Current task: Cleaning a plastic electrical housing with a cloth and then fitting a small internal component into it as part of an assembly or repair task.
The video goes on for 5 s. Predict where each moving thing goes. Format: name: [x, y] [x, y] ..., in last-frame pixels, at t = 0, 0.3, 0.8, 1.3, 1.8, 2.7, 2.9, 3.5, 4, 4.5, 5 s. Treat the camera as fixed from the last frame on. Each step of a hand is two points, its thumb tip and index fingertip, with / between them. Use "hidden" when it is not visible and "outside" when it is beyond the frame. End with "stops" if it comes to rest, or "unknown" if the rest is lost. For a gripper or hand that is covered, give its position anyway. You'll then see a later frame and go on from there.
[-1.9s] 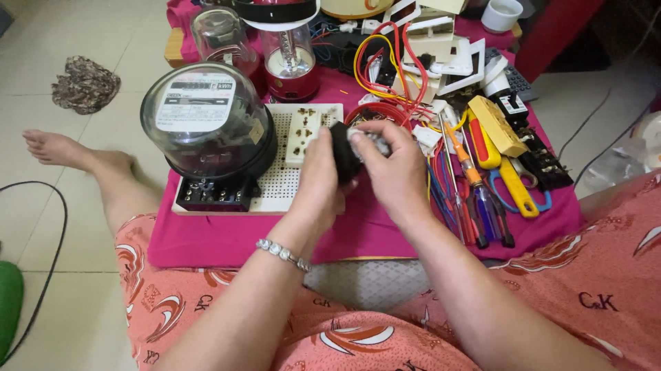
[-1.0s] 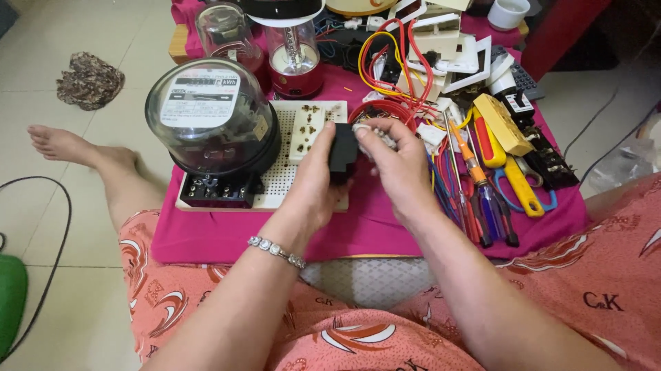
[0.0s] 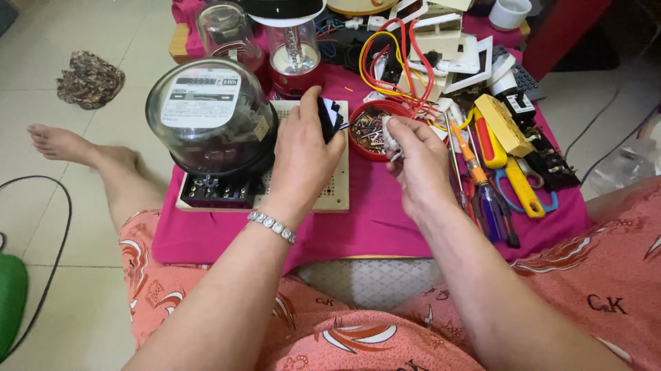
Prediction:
black plastic circuit breaker: [327, 120] [351, 121] [335, 103] [332, 107] [295, 122] stops
crumpled white cleaning cloth: [391, 139] [391, 139] [393, 138] [392, 145] [395, 163] [393, 152] [400, 145] [384, 153] [375, 159] [380, 154] [429, 116]
white plastic socket faceplate: hidden hidden hidden hidden hidden hidden hidden hidden hidden [344, 52] [363, 133]
left hand: [340, 136]/[317, 89] [360, 139]/[343, 103] [348, 121]/[333, 89] [332, 137]/[341, 108] [343, 157]/[349, 122] [362, 169]/[364, 148] [370, 157]/[372, 136] [383, 114]/[386, 80] [348, 96]/[347, 82] [315, 63]/[313, 65] [337, 153]/[337, 148]
right hand: [390, 120]/[393, 122] [390, 122]/[392, 123] [392, 120]/[395, 121] [388, 128]/[390, 129] [389, 168]/[392, 160] [384, 145]/[389, 141] [395, 131]/[398, 132] [395, 140]/[390, 140] [385, 144]/[378, 142] [394, 140]/[388, 139] [417, 116]/[436, 95]

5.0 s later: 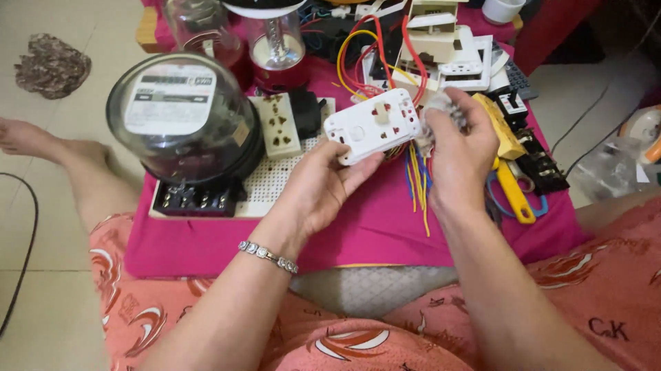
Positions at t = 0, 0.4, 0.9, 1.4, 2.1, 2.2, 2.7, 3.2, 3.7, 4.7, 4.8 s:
crumpled white cleaning cloth: [441, 111] [419, 123] [406, 126] [404, 125] [388, 139] [392, 141] [372, 148] [370, 147] [371, 146] [414, 141] [403, 141]
white plastic socket faceplate: [373, 126] [375, 142] [375, 143] [374, 149] [377, 154] [374, 156] [365, 160] [363, 159] [361, 156] [382, 155] [381, 154]
left hand: [345, 146]/[345, 141] [356, 162]/[353, 124] [366, 161]/[367, 140] [358, 154]/[364, 140] [364, 160]/[371, 146] stops
right hand: [430, 110]/[449, 89] [408, 125]/[420, 110] [400, 127]/[401, 114] [397, 123]/[399, 111] [394, 136]/[383, 120] [377, 149]/[386, 120] [364, 152]/[363, 132] [365, 154]/[359, 134] [366, 155]/[361, 133] [413, 151]/[404, 135] [400, 152]/[390, 136]

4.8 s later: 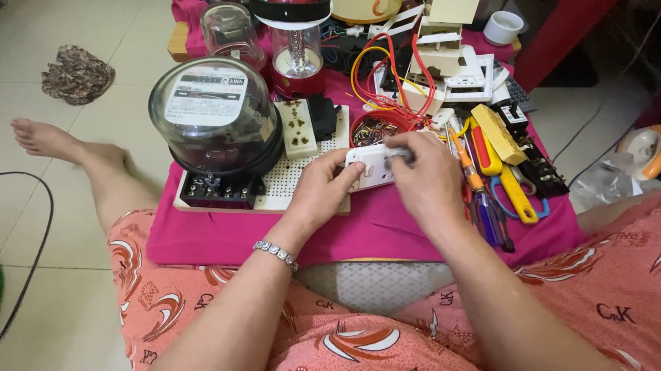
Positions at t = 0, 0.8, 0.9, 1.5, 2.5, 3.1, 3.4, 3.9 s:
crumpled white cleaning cloth: [398, 154] [370, 153] [366, 162] [368, 157] [372, 158] [373, 163] [365, 166] [373, 157]
white plastic socket faceplate: [376, 166] [363, 165] [370, 145] [363, 164] [366, 164] [385, 148] [385, 141] [376, 115]
left hand: [358, 170]/[363, 160] [352, 150]/[360, 144] [349, 148]/[358, 142] [348, 153]/[357, 148] [351, 152]/[362, 152] [361, 160]/[366, 153] [350, 149]/[356, 158] [354, 143]/[354, 146]
right hand: [394, 164]/[385, 149] [363, 164]/[366, 142] [360, 171]/[362, 153] [362, 167]/[365, 150] [365, 165]/[367, 153] [369, 167]/[379, 162] [357, 172]/[367, 164] [367, 157]/[378, 154]

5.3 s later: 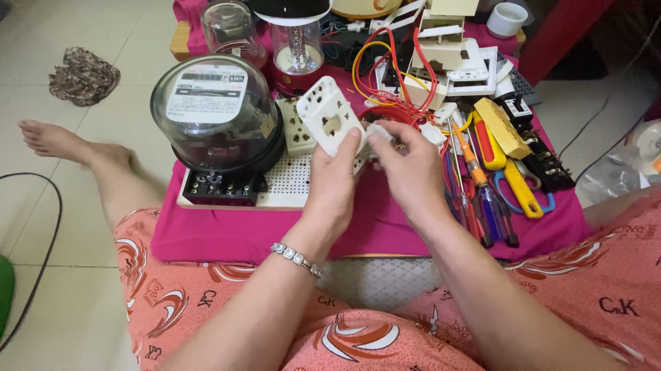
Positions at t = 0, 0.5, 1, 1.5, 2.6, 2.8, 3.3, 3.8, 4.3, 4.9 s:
crumpled white cleaning cloth: [379, 138] [370, 151] [377, 140] [370, 153] [378, 155] [369, 153] [366, 146] [373, 149] [387, 140] [388, 142]
white plastic socket faceplate: [333, 121] [331, 115] [339, 109] [337, 112] [358, 109] [343, 106] [327, 100] [350, 103] [353, 104] [364, 104]
left hand: [353, 132]/[350, 122] [345, 126]/[345, 121] [364, 127]/[361, 119] [353, 121]/[355, 123] [378, 132]/[373, 121] [361, 125]/[361, 117] [349, 115]/[345, 105] [367, 125]/[366, 118] [375, 120]/[371, 111] [386, 122]/[384, 112]
right hand: [374, 140]/[379, 127] [360, 162]/[363, 150] [372, 148]/[377, 140] [367, 150]/[367, 149] [378, 144]/[373, 149] [366, 143]/[366, 144] [354, 162]/[361, 131] [373, 139]/[371, 138] [378, 137]/[376, 134] [391, 128]/[377, 144]

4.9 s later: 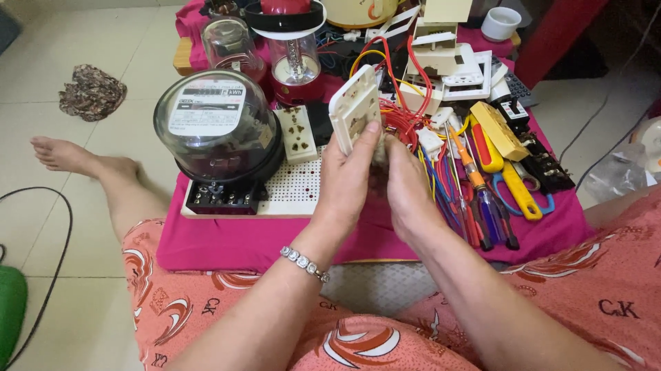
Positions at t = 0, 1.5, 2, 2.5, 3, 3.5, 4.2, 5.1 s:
crumpled white cleaning cloth: [383, 147] [377, 151] [361, 156] [361, 153] [365, 154] [366, 150] [391, 139] [405, 121]
white plastic socket faceplate: [357, 111] [312, 127] [314, 127] [327, 136] [350, 150] [358, 161] [370, 171] [380, 168]
left hand: [379, 128]/[377, 118] [313, 118]/[328, 110] [307, 118]/[341, 116] [307, 115]/[326, 125] [327, 117]/[338, 144] [336, 119]/[344, 145] [356, 125]/[368, 204] [369, 131]/[379, 192]
right hand: [386, 134]/[372, 150] [383, 131]/[372, 135] [355, 141]/[357, 140] [347, 162]/[347, 141] [351, 156]/[351, 144] [352, 155]/[351, 142] [376, 140]/[373, 128] [397, 121]/[394, 113]

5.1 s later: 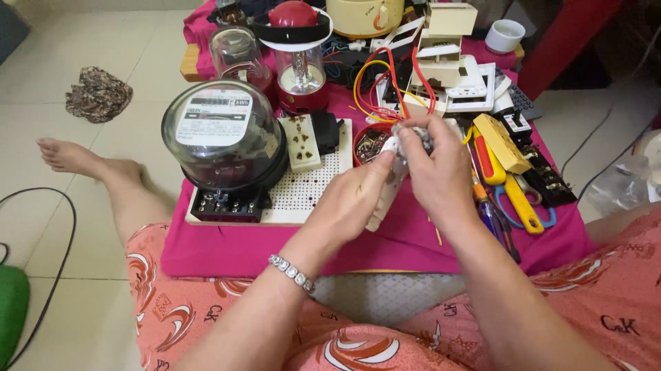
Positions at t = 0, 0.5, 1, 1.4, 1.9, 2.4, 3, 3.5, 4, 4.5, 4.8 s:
crumpled white cleaning cloth: [413, 137] [400, 147] [402, 148] [404, 155] [405, 155] [385, 164] [388, 167] [395, 161] [381, 162] [387, 161] [392, 159]
white plastic socket faceplate: [388, 183] [389, 187] [391, 190] [385, 192] [382, 200] [376, 201] [372, 191] [371, 187] [371, 183] [368, 183] [367, 177]
left hand: [379, 148]/[387, 206] [381, 160]/[388, 183] [379, 161]/[391, 186] [374, 160]/[384, 180] [405, 183]/[396, 185] [387, 196]/[386, 182] [382, 191]/[378, 171] [386, 195]/[376, 170] [379, 193]/[380, 175] [381, 192]/[376, 176] [379, 190]/[375, 173]
right hand: [405, 138]/[403, 129] [394, 151]/[388, 139] [400, 148]/[391, 137] [394, 158]/[388, 143] [393, 153]/[385, 147] [381, 172]/[373, 150] [372, 169]/[373, 155] [385, 164]/[384, 144] [378, 157]/[388, 140] [374, 165]/[377, 150] [386, 159]/[389, 148]

